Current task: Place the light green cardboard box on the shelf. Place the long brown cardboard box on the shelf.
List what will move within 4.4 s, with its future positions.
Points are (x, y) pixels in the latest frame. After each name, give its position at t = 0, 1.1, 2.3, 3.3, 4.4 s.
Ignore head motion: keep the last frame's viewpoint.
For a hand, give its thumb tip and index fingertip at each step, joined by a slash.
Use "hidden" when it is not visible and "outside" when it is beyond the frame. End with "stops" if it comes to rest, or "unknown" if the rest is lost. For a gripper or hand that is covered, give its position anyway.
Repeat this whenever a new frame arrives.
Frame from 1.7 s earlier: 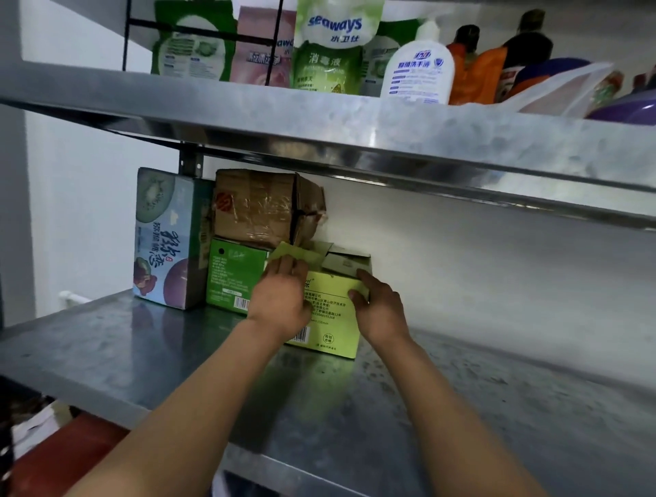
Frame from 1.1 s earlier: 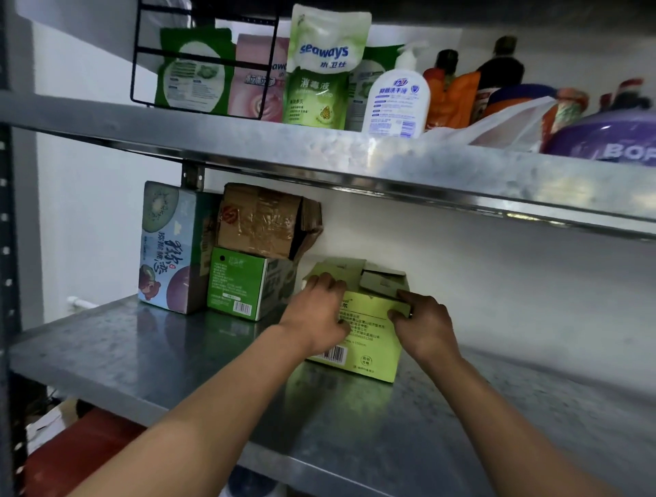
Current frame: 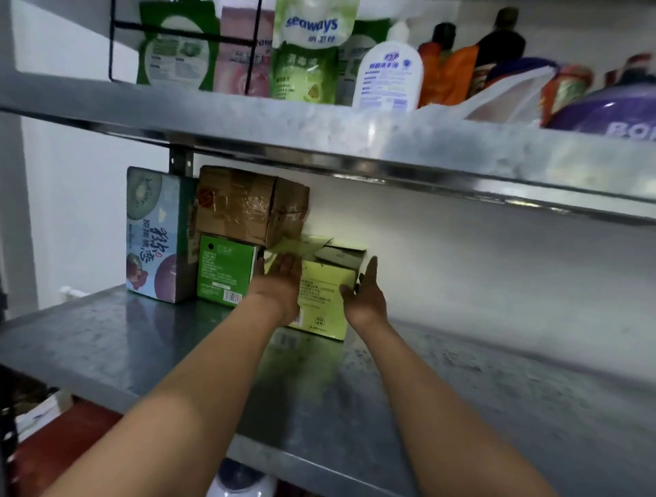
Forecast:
light green cardboard box: (322, 292) hidden hidden (298, 284) (298, 284)

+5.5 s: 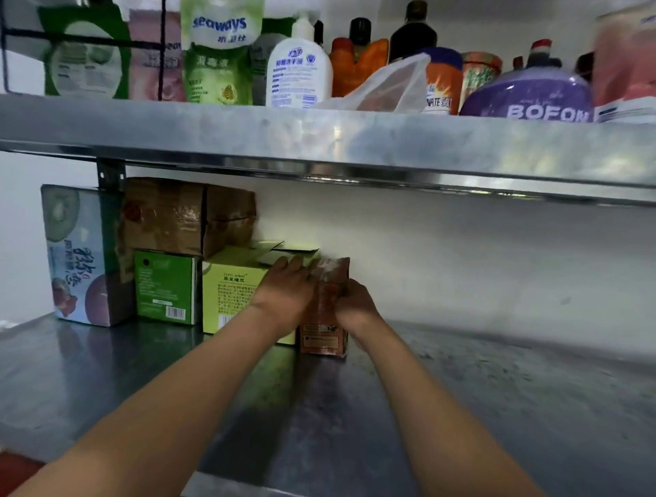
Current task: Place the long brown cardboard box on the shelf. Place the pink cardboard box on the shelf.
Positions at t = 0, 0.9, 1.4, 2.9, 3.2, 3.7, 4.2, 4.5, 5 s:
long reddish-brown cardboard box: (326, 305) (335, 293) (323, 282) stops
left hand: (306, 290)/(318, 265) (328, 291)/(338, 259) (502, 422)/(550, 363) unknown
right hand: (323, 289)/(326, 282) (358, 292)/(369, 278) (622, 458)/(584, 382) unknown

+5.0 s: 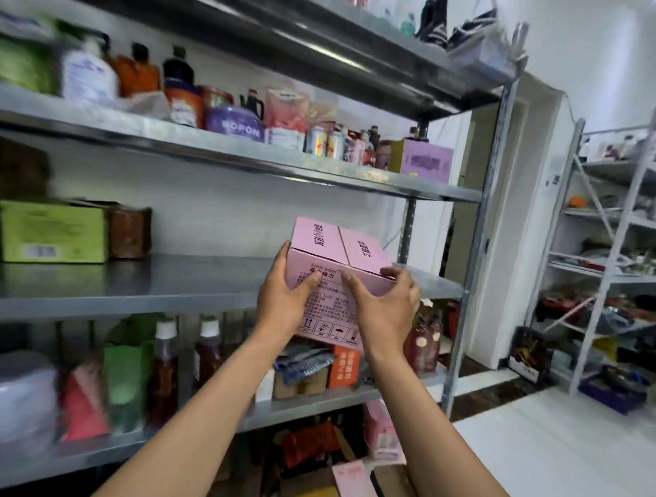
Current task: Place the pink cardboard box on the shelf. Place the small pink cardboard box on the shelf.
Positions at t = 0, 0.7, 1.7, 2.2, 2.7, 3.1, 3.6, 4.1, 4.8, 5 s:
pink cardboard box with black text: (334, 279) (186, 251) (178, 236) (177, 233) (180, 230) stops
left hand: (319, 274)/(294, 241) (162, 241)/(142, 220) (157, 225)/(152, 213) (160, 221)/(156, 206) (166, 215)/(161, 193) (222, 219)/(221, 200) (349, 270)/(348, 251) (432, 354)/(433, 333) outside outside
right hand: (346, 269)/(381, 270) (195, 241)/(214, 229) (196, 229)/(200, 215) (196, 225)/(199, 213) (192, 225)/(200, 204) (247, 238)/(245, 213) (378, 284)/(377, 256) (456, 375)/(462, 346) outside outside

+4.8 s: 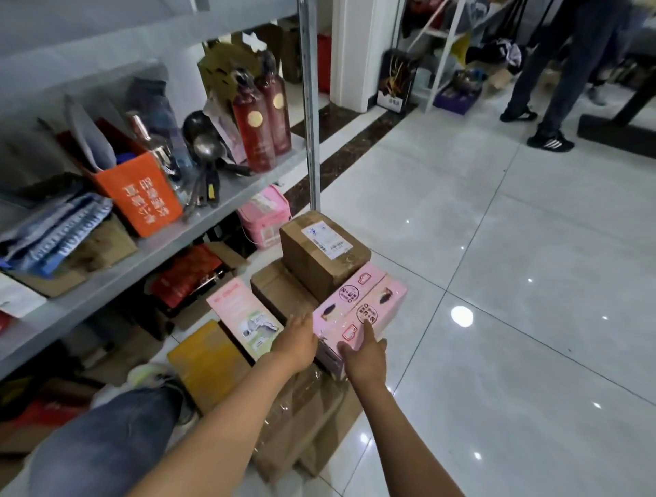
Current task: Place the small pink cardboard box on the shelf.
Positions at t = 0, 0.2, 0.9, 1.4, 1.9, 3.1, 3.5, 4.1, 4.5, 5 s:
small pink cardboard box with round logos: (358, 310) (359, 311) (413, 288) outside hidden hidden hidden hidden hidden hidden
left hand: (317, 334)/(311, 309) (317, 335)/(318, 314) (352, 309)/(350, 292) (126, 158)/(92, 93) unknown
right hand: (340, 342)/(365, 317) (342, 347)/(368, 324) (380, 336)/(410, 311) (177, 192)/(223, 115) unknown

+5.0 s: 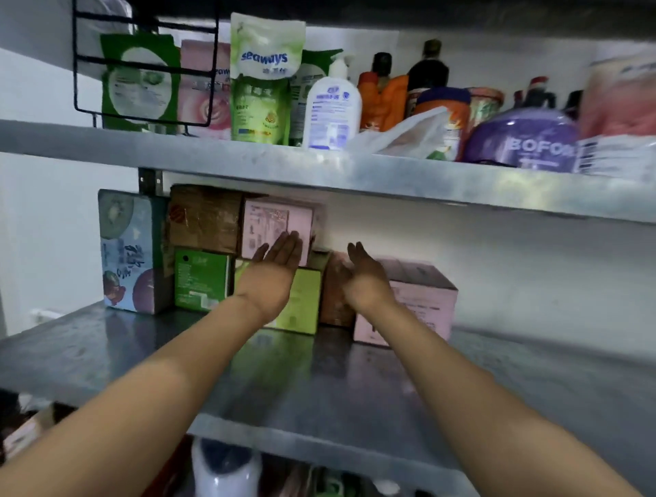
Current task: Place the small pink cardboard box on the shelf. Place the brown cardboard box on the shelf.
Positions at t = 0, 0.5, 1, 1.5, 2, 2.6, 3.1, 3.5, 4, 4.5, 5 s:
left hand: (281, 273)/(299, 233) (514, 453)/(581, 400) outside outside unknown
right hand: (344, 264)/(352, 247) (611, 484)/(615, 413) outside unknown

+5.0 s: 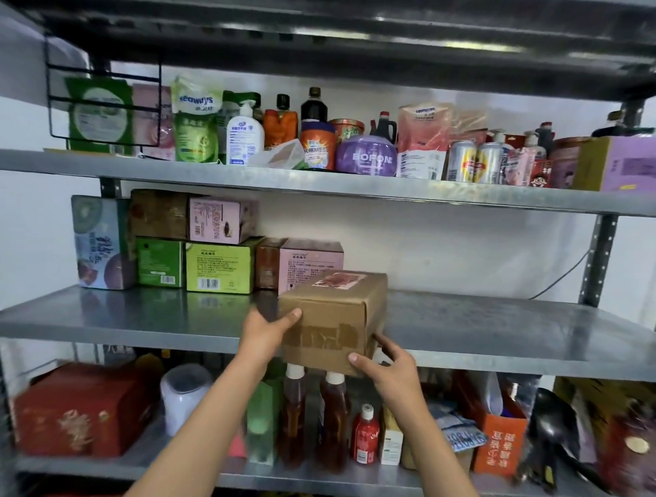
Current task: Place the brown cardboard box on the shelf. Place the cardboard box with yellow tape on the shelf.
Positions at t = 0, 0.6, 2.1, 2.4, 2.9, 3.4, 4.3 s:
brown cardboard box with clear tape: (333, 318) (330, 249) (269, 221) (269, 221) (269, 221) (269, 221) hidden
left hand: (300, 310)/(269, 306) (301, 266)/(296, 245) (263, 241)/(250, 215) (264, 241)/(247, 217) (290, 265)/(291, 233) (410, 344)/(415, 298) outside
right hand: (349, 354)/(373, 329) (348, 276)/(359, 255) (287, 226)/(286, 228) (290, 226)/(295, 230) (328, 260)/(327, 247) (456, 351)/(452, 322) outside

